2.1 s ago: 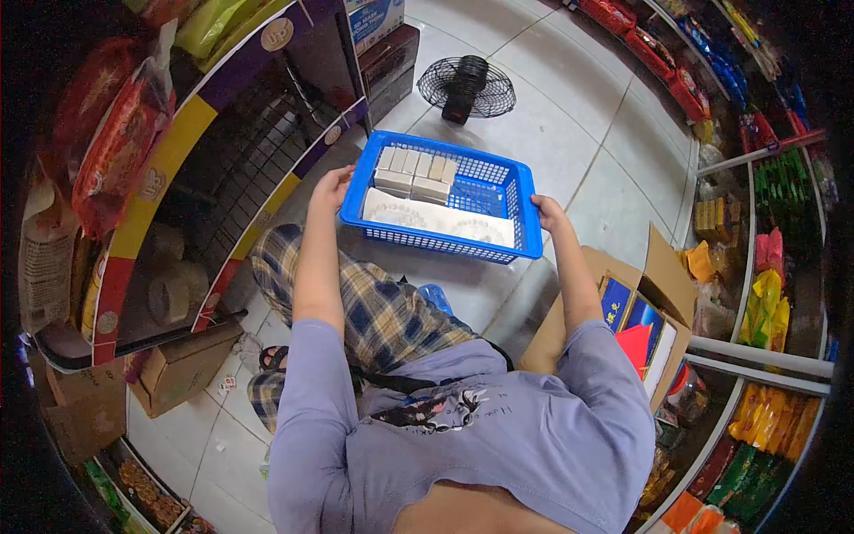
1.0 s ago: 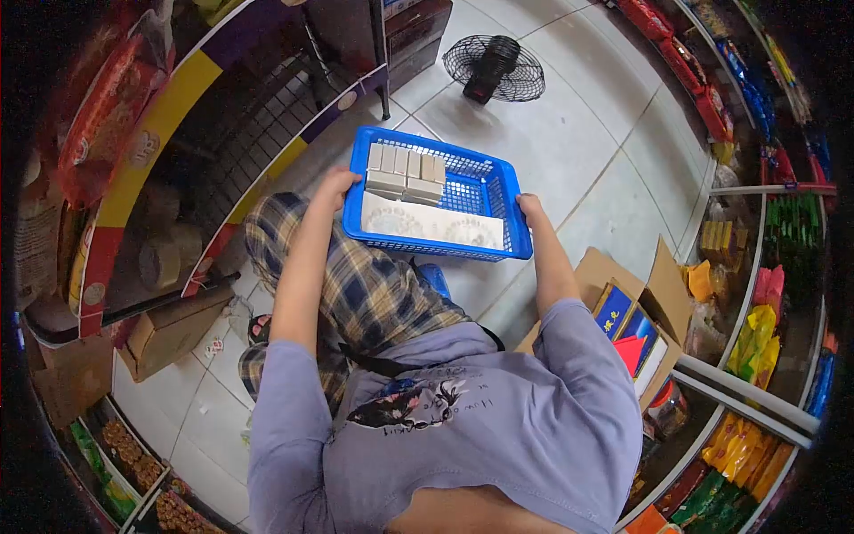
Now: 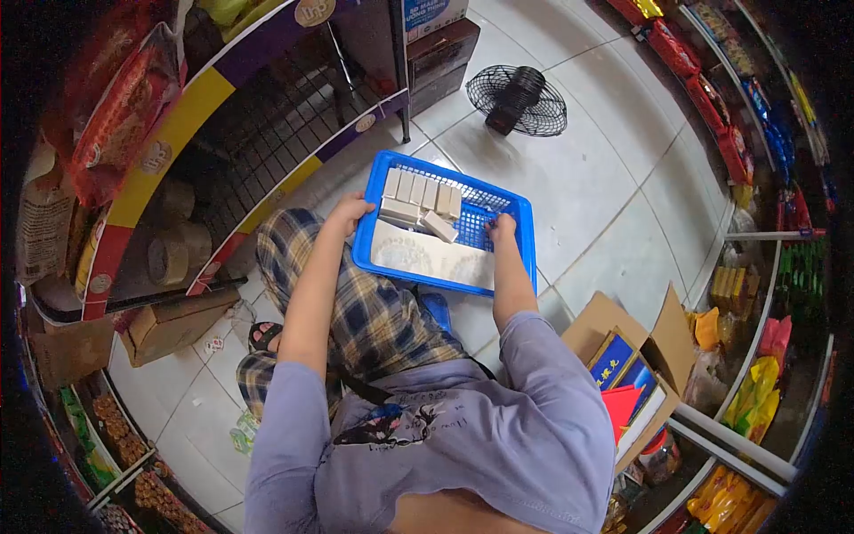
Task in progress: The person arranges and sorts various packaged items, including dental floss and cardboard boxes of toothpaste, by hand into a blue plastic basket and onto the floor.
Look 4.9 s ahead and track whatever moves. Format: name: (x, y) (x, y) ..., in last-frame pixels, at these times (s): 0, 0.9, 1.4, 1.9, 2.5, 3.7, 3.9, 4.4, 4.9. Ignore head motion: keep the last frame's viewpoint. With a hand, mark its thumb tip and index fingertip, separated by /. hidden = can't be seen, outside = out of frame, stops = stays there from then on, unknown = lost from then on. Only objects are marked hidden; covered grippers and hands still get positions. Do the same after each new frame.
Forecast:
blue plastic basket: (446, 227) (437, 222) (435, 233) (451, 240) (403, 281) (297, 456) (311, 428) (305, 425) (307, 418)
small white cardboard box: (440, 227) (440, 227) (440, 227) (440, 227) (440, 227) (440, 227) (440, 227) (440, 227) (332, 399)
left hand: (375, 206)/(379, 199) (375, 208)/(379, 200) (380, 208)/(378, 195) (383, 211)/(382, 197) (258, 265)/(269, 245) (342, 501)/(341, 496) (351, 474)/(351, 469) (342, 472)/(336, 479) (313, 429)/(304, 428)
right hand: (497, 214)/(499, 210) (489, 209)/(494, 208) (508, 196)/(507, 195) (543, 264)/(538, 263) (659, 266)/(648, 213) (236, 424)/(240, 418) (246, 387)/(254, 385) (234, 364)/(237, 361) (216, 380)/(222, 369)

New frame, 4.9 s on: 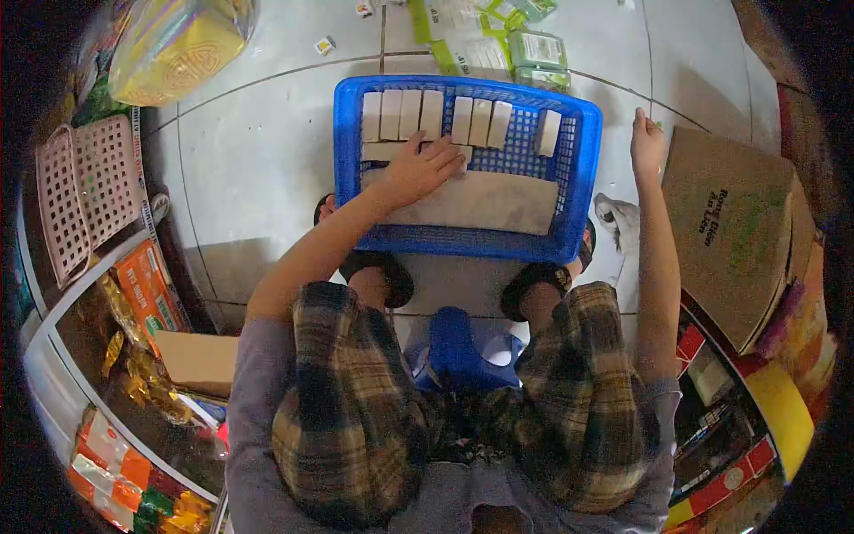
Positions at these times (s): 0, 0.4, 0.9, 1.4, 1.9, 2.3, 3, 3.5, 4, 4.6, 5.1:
left hand: (445, 173)/(459, 158) (450, 173)/(464, 155) (449, 168)/(466, 150) (454, 168)/(474, 155) (437, 167)/(452, 139) (417, 168)/(427, 132) (418, 162)/(429, 123) (427, 161)/(428, 122) (427, 163)/(430, 123) (444, 116)/(442, 110) (449, 113)/(447, 110)
right hand: (639, 111)/(635, 131) (632, 111)/(624, 127) (609, 118)/(605, 133) (619, 115)/(620, 105) (487, 169)/(485, 163) (470, 162)/(463, 152) (503, 136)/(506, 128) (485, 134)/(488, 121) (481, 122)/(488, 122) (493, 128)/(494, 132) (503, 132)/(500, 133)

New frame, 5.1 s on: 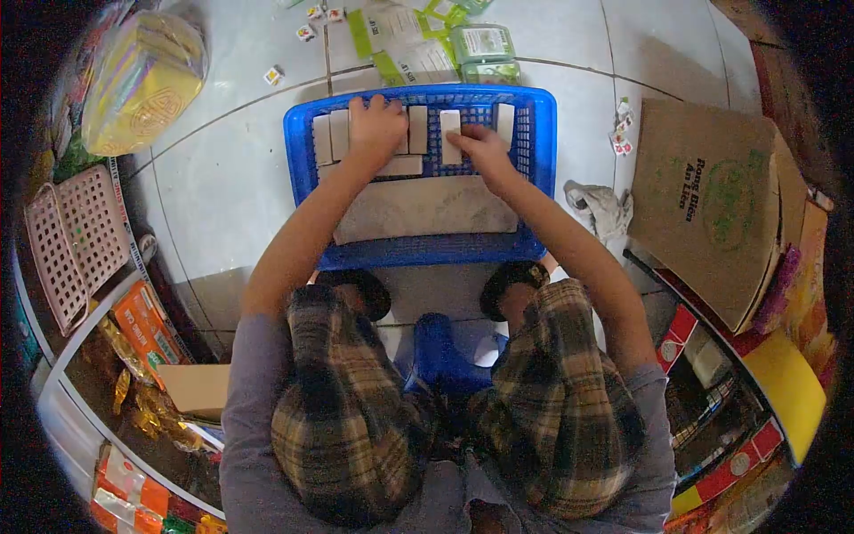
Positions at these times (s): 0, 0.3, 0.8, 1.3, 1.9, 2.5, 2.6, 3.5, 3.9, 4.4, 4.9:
small white cardboard box: (451, 136) (432, 132) (399, 128) stops
small white cardboard box: (504, 125) (504, 125) (504, 125) (500, 124) (500, 122) (415, 128) stops
left hand: (393, 125)/(392, 122) (363, 126)/(355, 119) (305, 172)/(301, 166) (293, 177)/(292, 178) (235, 207)/(244, 223) (254, 223)/(255, 234) (251, 222)/(252, 236) (264, 194)/(253, 192) (299, 168)/(289, 160) (390, 176)/(407, 135) (394, 178)/(400, 126)
right hand: (450, 135)/(449, 136) (430, 130)/(435, 127) (401, 129)/(409, 125) (467, 125)/(481, 118) (499, 132)/(505, 114) (409, 132)/(429, 116) (421, 128)/(434, 117) (464, 159)/(462, 149) (465, 147)/(463, 136) (462, 148)/(466, 141) (576, 100)/(561, 123)

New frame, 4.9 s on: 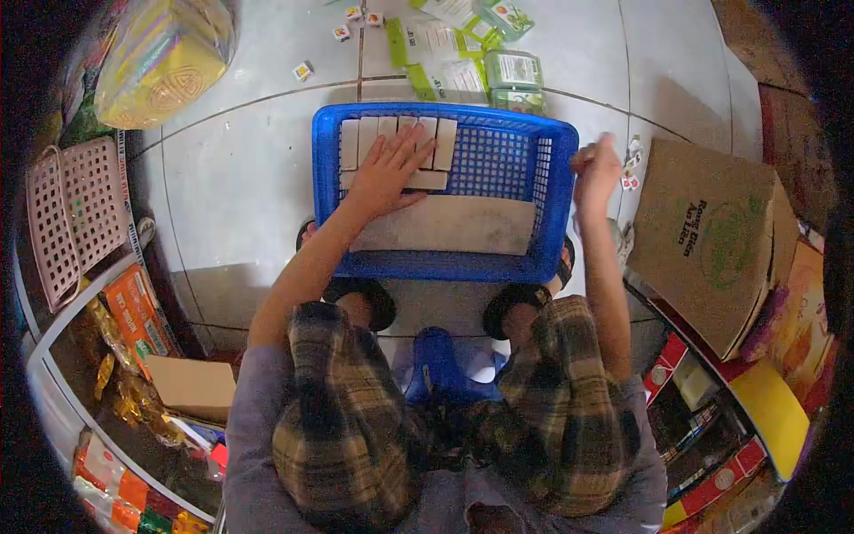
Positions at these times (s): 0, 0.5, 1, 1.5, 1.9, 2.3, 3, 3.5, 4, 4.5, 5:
small green floss pick case: (514, 71) (510, 69) (524, 80) (518, 121) (426, 238) (421, 240) (414, 233) stops
green and white dental floss pouch: (447, 80) (447, 80) (447, 80) (447, 80) (447, 80) (447, 80) (447, 79) (446, 75) (444, 51) (510, 4) (541, 73)
bunch of green dental floss pouches: (428, 41) (428, 41) (428, 41) (428, 41) (428, 41) (428, 41) (428, 41) (428, 41) (428, 41) (473, 5) (502, 31)
left hand: (420, 192)/(435, 142) (426, 211)/(444, 168) (424, 211)/(437, 173) (430, 188)/(425, 158) (425, 245)/(421, 217) (414, 241)/(401, 215) (402, 163)/(421, 122) (412, 153)/(423, 136) (404, 146)/(415, 133) (227, 178)/(206, 167) (400, 105)/(391, 69)
right hand: (601, 138)/(585, 158) (528, 79)/(516, 48) (532, 96)/(539, 65) (516, 149)/(534, 113) (489, 166)/(493, 136) (477, 84)/(455, 51) (472, 89)/(447, 45) (469, 85)/(449, 49) (462, 61)/(452, 43) outside (586, 67)/(580, 47)

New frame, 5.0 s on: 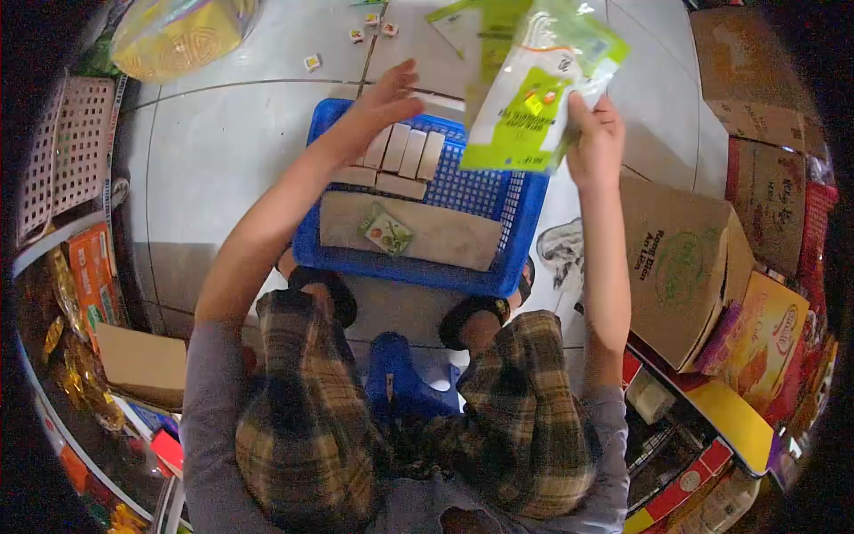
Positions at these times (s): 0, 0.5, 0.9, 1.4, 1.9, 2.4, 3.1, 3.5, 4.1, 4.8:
green and white dental floss pouch: (536, 96) (474, 166) (456, 199) (425, 217) (392, 227) (411, 253) (429, 280) (495, 193) (516, 202) (505, 211)
bunch of green dental floss pouches: (504, 60) (414, 125) (409, 146) (386, 161) (364, 169) (360, 217) (360, 222) (345, 210) (351, 214) (347, 217)
left hand: (414, 101)/(408, 71) (434, 181)/(441, 151) (415, 166)/(433, 167) (387, 171)/(413, 178) (359, 175)/(397, 178) (361, 204)/(383, 211) (374, 227)/(369, 220) (344, 189)/(349, 186) (352, 194)/(353, 188) (343, 196)/(343, 187)
right hand: (576, 96)/(573, 80) (520, 150)/(520, 138) (493, 170)/(502, 161) (443, 215)/(466, 192) (459, 215)/(461, 191) (441, 238)/(436, 230) (472, 236)/(464, 244) (511, 253)/(506, 237) (538, 235)/(534, 231) (515, 258)/(512, 252)

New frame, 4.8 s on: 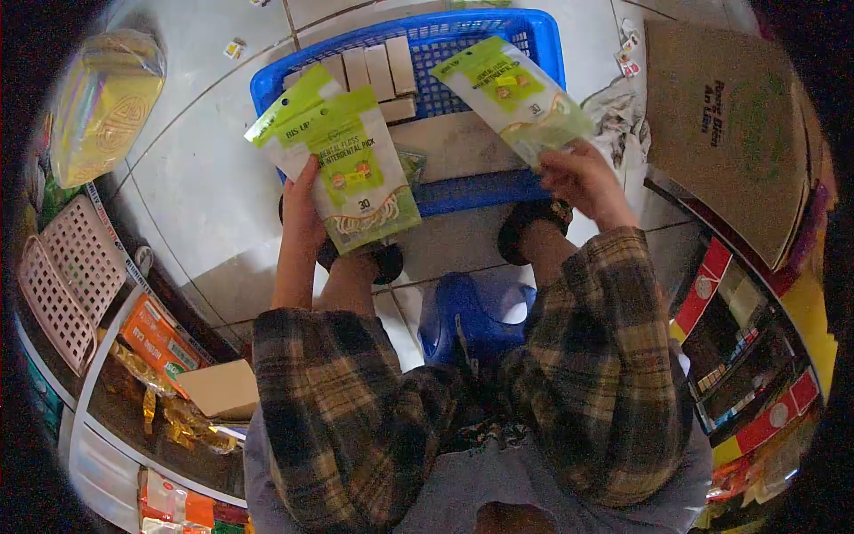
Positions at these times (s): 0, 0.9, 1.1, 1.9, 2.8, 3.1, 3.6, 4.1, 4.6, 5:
green and white dental floss pouch: (512, 96) (483, 82) (484, 79) (482, 72) (477, 66) (472, 54) (509, 64) (470, 63) (469, 69) (467, 71)
bunch of green dental floss pouches: (347, 168) (352, 170) (354, 170) (363, 169) (363, 169) (352, 166) (322, 160) stops
left hand: (313, 160)/(316, 148) (323, 159)/(324, 152) (325, 160)/(327, 152) (340, 157)/(340, 148) (344, 161)/(341, 147) (323, 157)/(324, 146) (288, 157)/(298, 146) (287, 157)/(293, 146) (289, 156)/(294, 149) (295, 156)/(300, 147)
right hand: (546, 151)/(543, 143) (499, 119)/(480, 133) (494, 121)/(477, 131) (492, 110)/(470, 118) (473, 118)/(463, 98) (502, 100)/(505, 93) (552, 87)/(561, 85) (521, 86)/(533, 90) (507, 95)/(515, 79) (499, 98)/(506, 74)

